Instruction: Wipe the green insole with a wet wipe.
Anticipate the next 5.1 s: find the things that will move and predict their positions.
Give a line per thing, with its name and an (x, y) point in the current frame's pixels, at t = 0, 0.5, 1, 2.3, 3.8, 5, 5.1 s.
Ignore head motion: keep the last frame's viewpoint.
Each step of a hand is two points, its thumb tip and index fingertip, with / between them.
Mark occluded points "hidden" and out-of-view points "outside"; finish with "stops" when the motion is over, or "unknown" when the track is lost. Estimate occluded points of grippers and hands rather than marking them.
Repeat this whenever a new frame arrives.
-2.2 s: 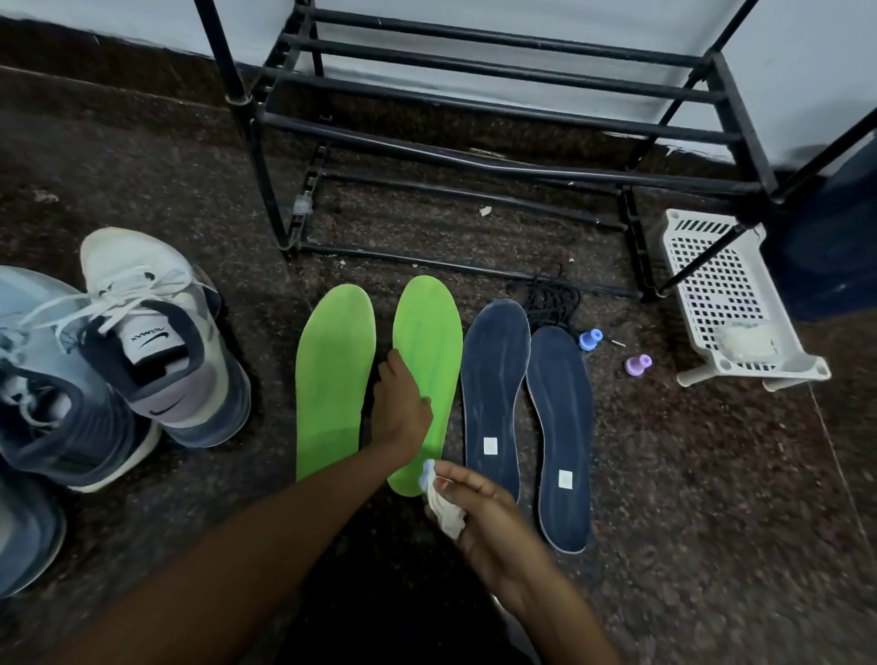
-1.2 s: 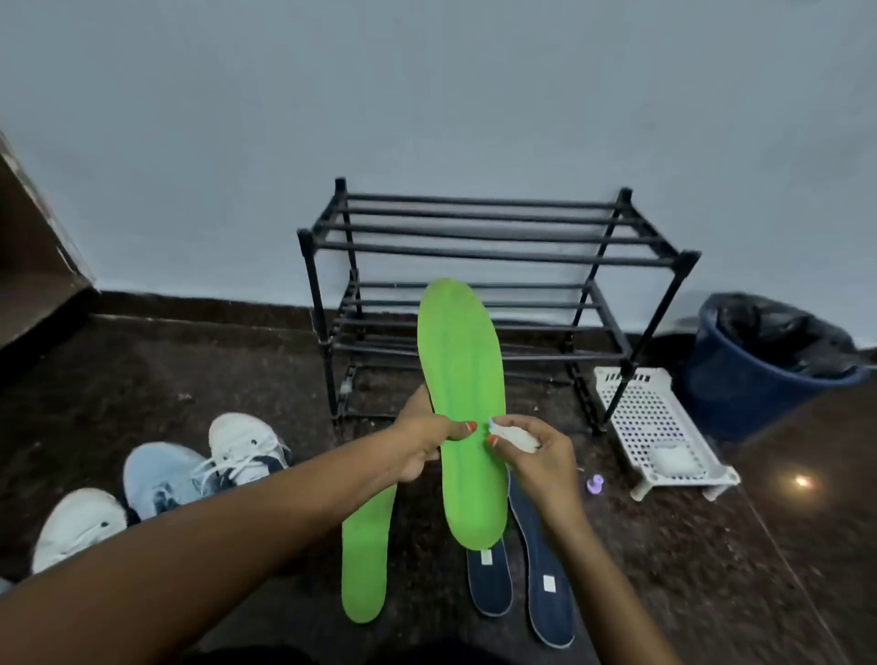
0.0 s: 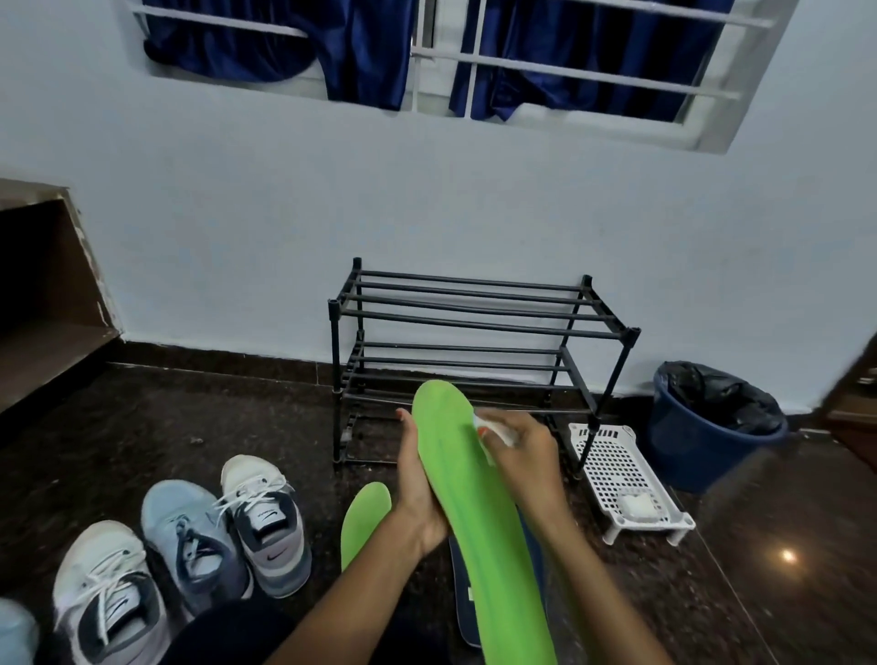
white wet wipe: (493, 429) (444, 415) (471, 408) (444, 402) (471, 400) (441, 420) (434, 443)
left hand: (403, 408)/(481, 426) (409, 398)/(470, 405) (430, 401)/(479, 403) (442, 400)/(492, 411) (443, 400)/(491, 396) (437, 395)/(481, 386) (431, 394)/(476, 382)
right hand: (480, 428)/(474, 411) (451, 421)/(444, 407) (463, 407)/(461, 393) (452, 406)/(444, 399) (475, 401)/(468, 398) (449, 424)/(437, 415) (444, 446)/(432, 438)

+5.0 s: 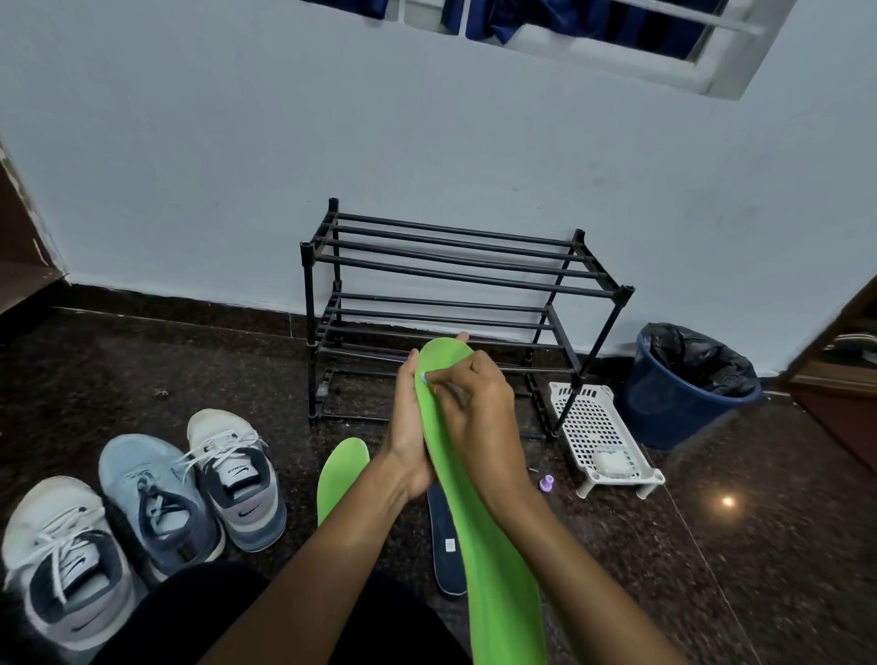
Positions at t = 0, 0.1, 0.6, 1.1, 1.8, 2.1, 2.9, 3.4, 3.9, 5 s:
white wet wipe: (428, 377) (420, 403) (425, 395) (438, 371) (456, 372) (439, 383) (437, 370) (470, 369) (455, 394) (463, 376)
left hand: (423, 351)/(473, 342) (417, 349)/(467, 337) (415, 348)/(463, 337) (418, 353)/(463, 341) (417, 349)/(468, 340) (418, 349)/(465, 339) (421, 351)/(467, 339) (424, 355)/(484, 364) (413, 349)/(466, 342) (430, 361)/(472, 341)
right hand: (437, 382)/(424, 372) (431, 406)/(417, 397) (433, 400)/(419, 391) (447, 374)/(437, 369) (457, 371)/(450, 363) (445, 383)/(439, 378) (442, 373)/(439, 365) (460, 354)/(465, 344) (459, 398)/(452, 384) (456, 373)/(445, 363)

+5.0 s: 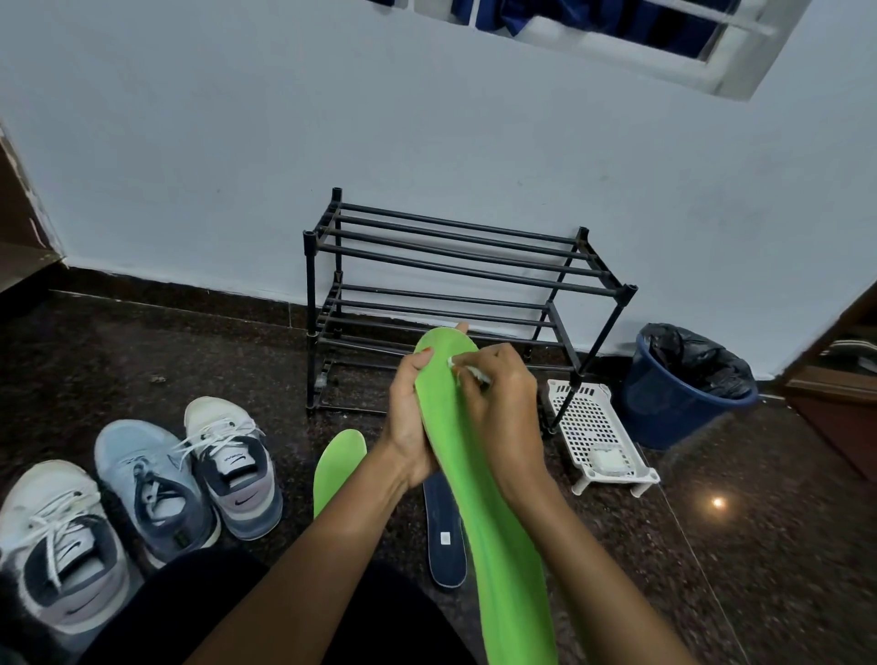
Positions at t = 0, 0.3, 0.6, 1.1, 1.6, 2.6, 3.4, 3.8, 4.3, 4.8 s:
green insole: (480, 487) (473, 488) (467, 486) (465, 487) (460, 486) (467, 487) (481, 489) (468, 484) (463, 484) (468, 494)
white wet wipe: (466, 370) (449, 389) (441, 392) (442, 404) (444, 417) (448, 397) (475, 393) (454, 411) (443, 407) (461, 415)
left hand: (433, 354)/(476, 335) (427, 340)/(473, 334) (405, 335)/(463, 331) (401, 334)/(465, 330) (399, 332)/(466, 328) (400, 337)/(465, 332) (404, 337)/(469, 331) (397, 334)/(463, 328) stops
right hand: (459, 367)/(449, 356) (439, 384)/(430, 376) (429, 390)/(418, 382) (428, 401)/(416, 394) (428, 413)/(415, 404) (441, 392)/(428, 384) (470, 394)/(457, 384) (449, 409)/(435, 401) stops

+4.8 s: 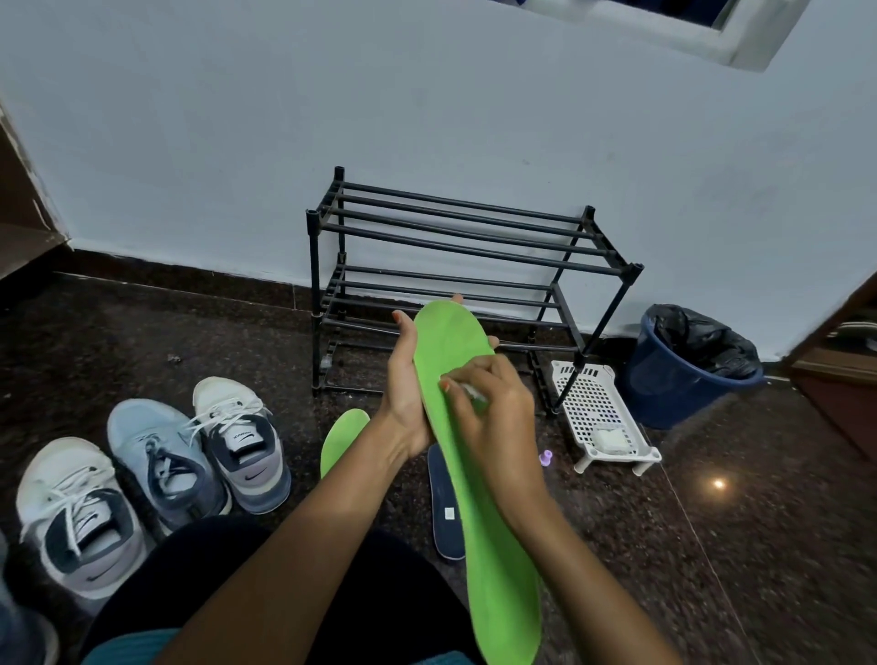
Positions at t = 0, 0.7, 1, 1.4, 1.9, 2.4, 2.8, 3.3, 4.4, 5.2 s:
green insole: (471, 466) (464, 467) (453, 465) (444, 461) (445, 463) (453, 471) (458, 469) (458, 460) (446, 453) (444, 454)
white wet wipe: (465, 389) (453, 355) (432, 363) (412, 373) (416, 372) (415, 360) (431, 352) (445, 366) (445, 397) (438, 403)
left hand: (396, 310)/(465, 306) (388, 309)/(453, 303) (379, 305)/(450, 301) (368, 301)/(442, 296) (377, 304)/(448, 299) (389, 308)/(459, 304) (384, 306)/(451, 300) (381, 301)/(451, 292) (370, 302)/(441, 290) (375, 300)/(448, 292)
right hand: (447, 381)/(441, 379) (456, 360)/(449, 352) (438, 369)/(429, 361) (418, 383)/(405, 373) (423, 381)/(410, 370) (427, 367)/(414, 357) (435, 357)/(425, 346) (448, 374)/(438, 364) (442, 398)/(431, 390) (441, 408)/(429, 398)

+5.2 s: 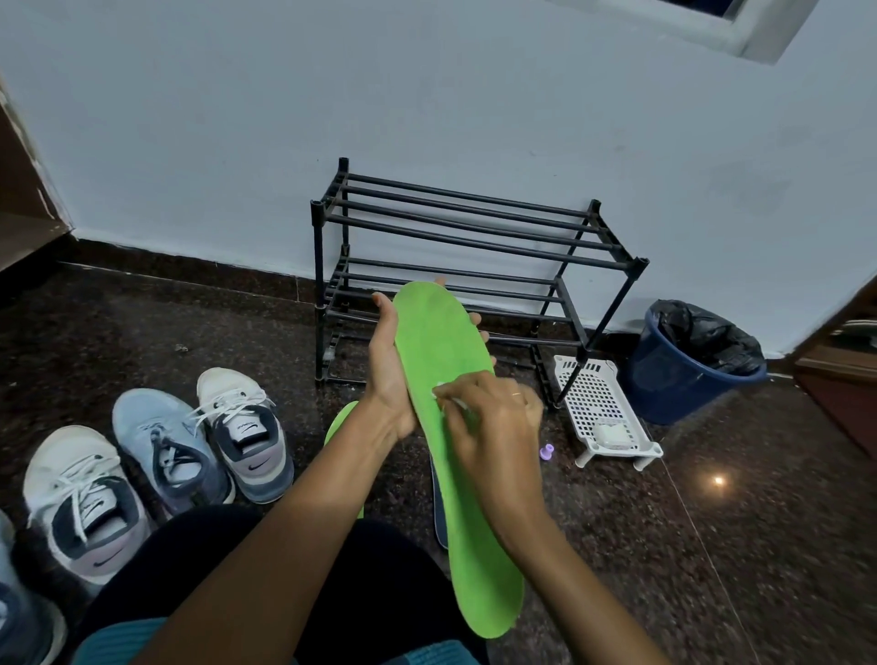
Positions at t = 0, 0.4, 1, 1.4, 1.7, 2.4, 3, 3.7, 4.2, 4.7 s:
green insole: (448, 446) (478, 432) (464, 426) (456, 434) (480, 433) (447, 428) (441, 428) (459, 434) (448, 434) (436, 430)
white wet wipe: (443, 395) (496, 369) (472, 368) (451, 377) (490, 341) (445, 376) (437, 390) (451, 359) (431, 373) (430, 388)
left hand: (380, 292)/(453, 284) (466, 306)/(494, 316) (405, 303)/(485, 327) (401, 307)/(477, 332) (415, 311)/(482, 337) (393, 302)/(474, 325) (397, 299)/(486, 327) (412, 302)/(496, 340) (407, 296)/(501, 335) (395, 297)/(485, 324)
right hand: (445, 400)/(434, 390) (490, 364)/(478, 354) (469, 367)/(463, 359) (451, 377)/(444, 369) (487, 338)/(481, 328) (437, 370)/(428, 363) (428, 385)/(416, 380) (446, 358)/(435, 351) (422, 370)/(412, 364) (425, 383)/(412, 379)

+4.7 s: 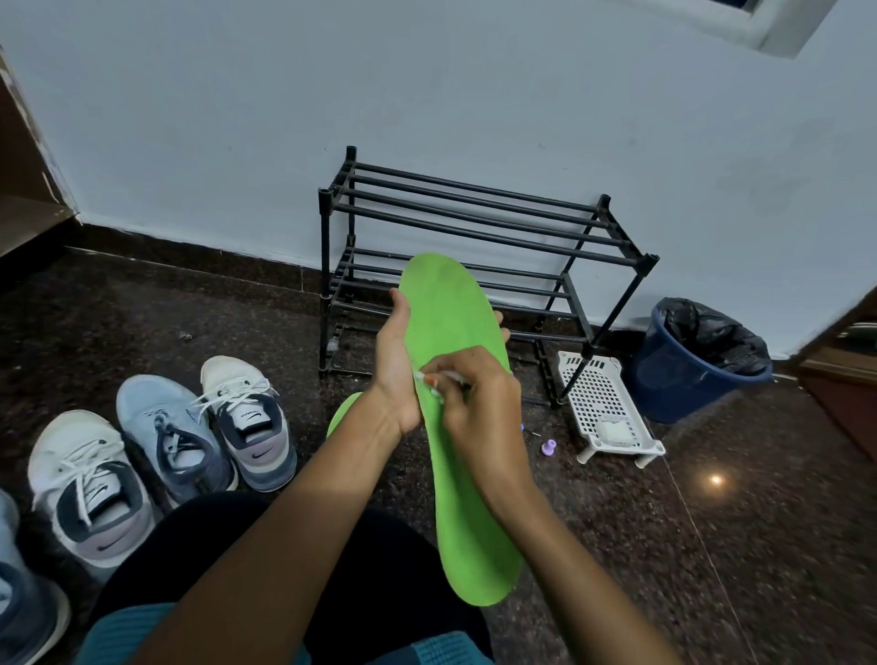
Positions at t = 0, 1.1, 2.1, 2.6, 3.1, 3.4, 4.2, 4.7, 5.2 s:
white wet wipe: (438, 380) (444, 362) (451, 391) (446, 391) (443, 388) (455, 369) (443, 393) (444, 401) (446, 401)
right hand: (434, 375)/(421, 371) (439, 361)/(426, 356) (448, 389)/(434, 382) (445, 386)/(430, 381) (436, 384)/(425, 381) (452, 369)/(440, 364) (442, 390)/(427, 386) (437, 400)/(425, 393) (446, 398)/(429, 390)

